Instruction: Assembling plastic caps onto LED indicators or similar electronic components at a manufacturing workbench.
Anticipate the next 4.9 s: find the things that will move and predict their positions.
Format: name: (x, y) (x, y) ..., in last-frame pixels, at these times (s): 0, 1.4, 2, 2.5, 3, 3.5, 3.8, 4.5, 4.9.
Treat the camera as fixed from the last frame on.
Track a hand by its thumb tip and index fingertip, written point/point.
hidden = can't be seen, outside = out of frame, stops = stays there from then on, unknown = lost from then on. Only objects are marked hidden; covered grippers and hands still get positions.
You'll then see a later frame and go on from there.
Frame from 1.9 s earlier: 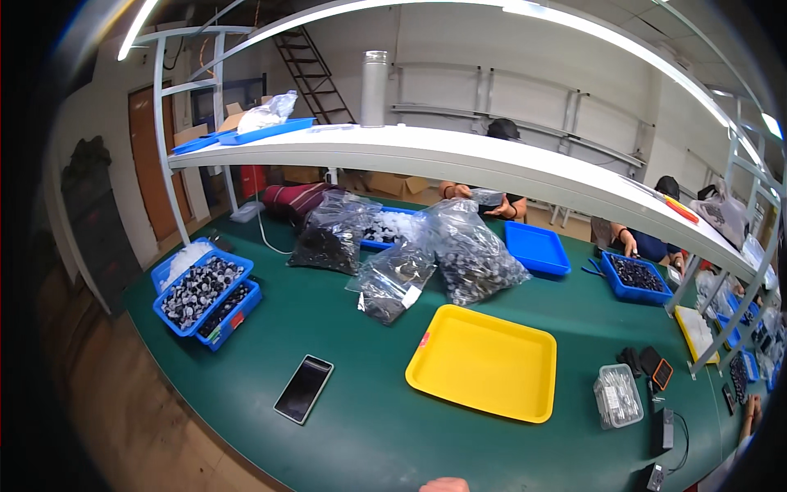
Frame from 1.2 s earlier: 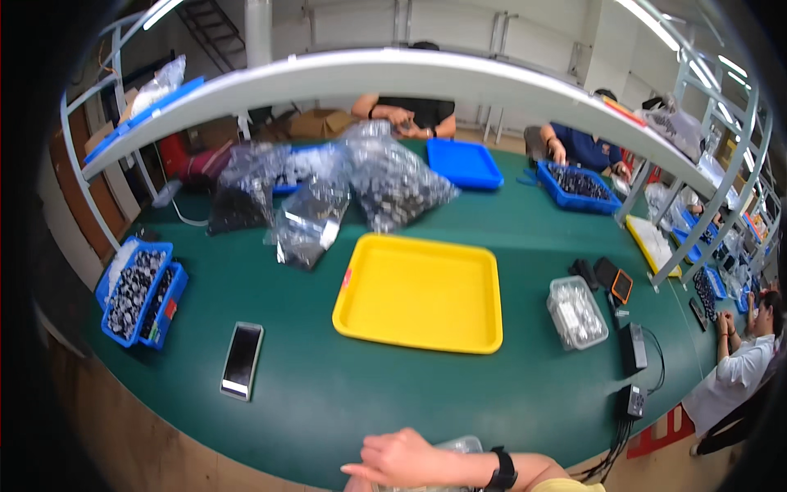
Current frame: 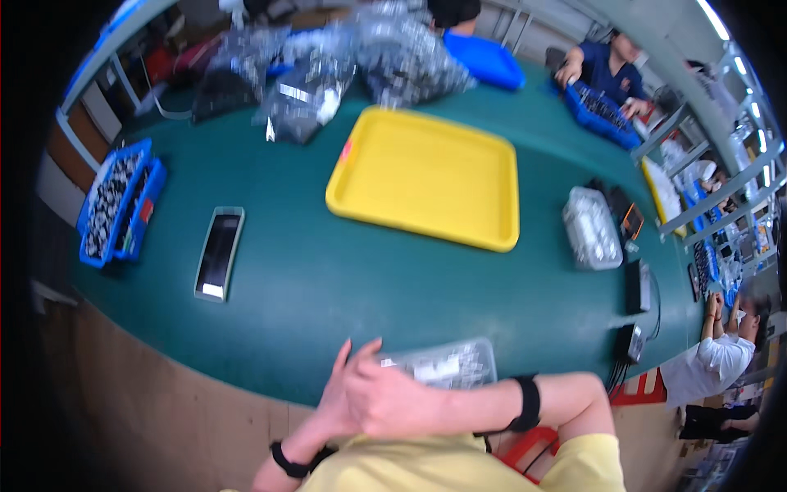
clear plastic lid with white labels: (437, 369) (522, 327) (605, 309) (537, 384) (268, 288) (281, 308) (304, 264) (301, 255) (305, 257)
clear tub of metal pins: (434, 379) (432, 360) (442, 344) stops
lidded clear box of metal pins: (592, 228) (592, 228) (592, 228) (592, 228) (592, 228) (591, 227) (590, 239) (581, 280) (583, 282)
left hand: (392, 404)/(387, 361) (403, 398)/(391, 327) (366, 367)/(359, 305) (445, 404)/(450, 372) (250, 340)/(240, 316) (257, 352)/(251, 330) (276, 290)/(267, 271) stops
right hand: (376, 416)/(369, 400) (504, 400)/(537, 395) (640, 316)/(637, 312) (640, 396)/(627, 396) (577, 272)/(604, 242) (565, 258)/(588, 231) (581, 267)/(591, 247) (577, 319)/(588, 292) (584, 318)/(591, 295)

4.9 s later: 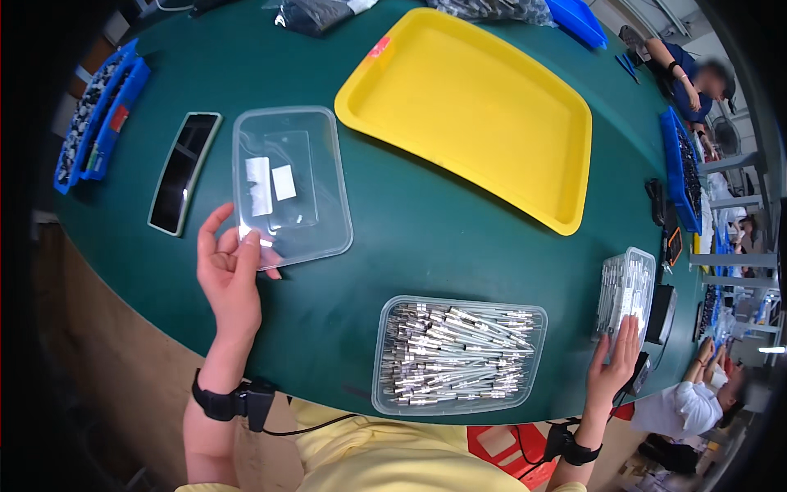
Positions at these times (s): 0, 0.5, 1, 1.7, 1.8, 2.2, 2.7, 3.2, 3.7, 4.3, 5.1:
clear plastic lid with white labels: (293, 186) (297, 188) (204, 144) (195, 81) (175, 93) (185, 73) (191, 52) stops
lidded clear box of metal pins: (625, 299) (628, 298) (619, 289) (625, 293) (620, 291) (630, 296) (647, 276) stops
left hand: (252, 232)/(236, 204) (261, 242)/(246, 208) (163, 195)/(164, 176) (150, 112)/(158, 114) (137, 118)/(143, 118) (176, 105)/(171, 86) (188, 109)/(191, 65) (195, 210)/(198, 165) (352, 105)/(332, 70) (389, 123)/(385, 121) unknown
right hand: (611, 337)/(628, 316) (617, 339)/(631, 320) (597, 320)/(615, 307) (598, 327)/(620, 310) (595, 326)/(616, 308) (593, 328)/(619, 317) (617, 302)/(638, 288) (438, 397)/(462, 357) (450, 374)/(504, 333) (545, 363)/(533, 361) (524, 378)/(526, 378)

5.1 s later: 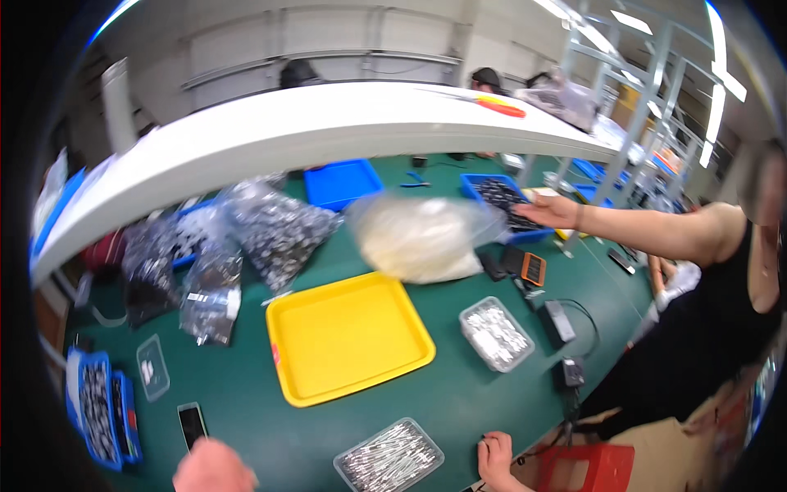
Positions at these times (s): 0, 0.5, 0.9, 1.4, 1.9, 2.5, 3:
black electronic box with cables: (568, 374) (568, 374) (568, 374) (570, 386) (590, 350) (576, 328) (556, 343)
gray power bank: (556, 322) (556, 322) (556, 322) (556, 322) (556, 322) (557, 317) (535, 327)
right hand: (482, 444)/(483, 444) (493, 408)/(508, 397) (529, 412)/(578, 392) (550, 415)/(579, 400) (560, 392)/(589, 376) (559, 312)/(571, 307) (531, 336)/(542, 318)

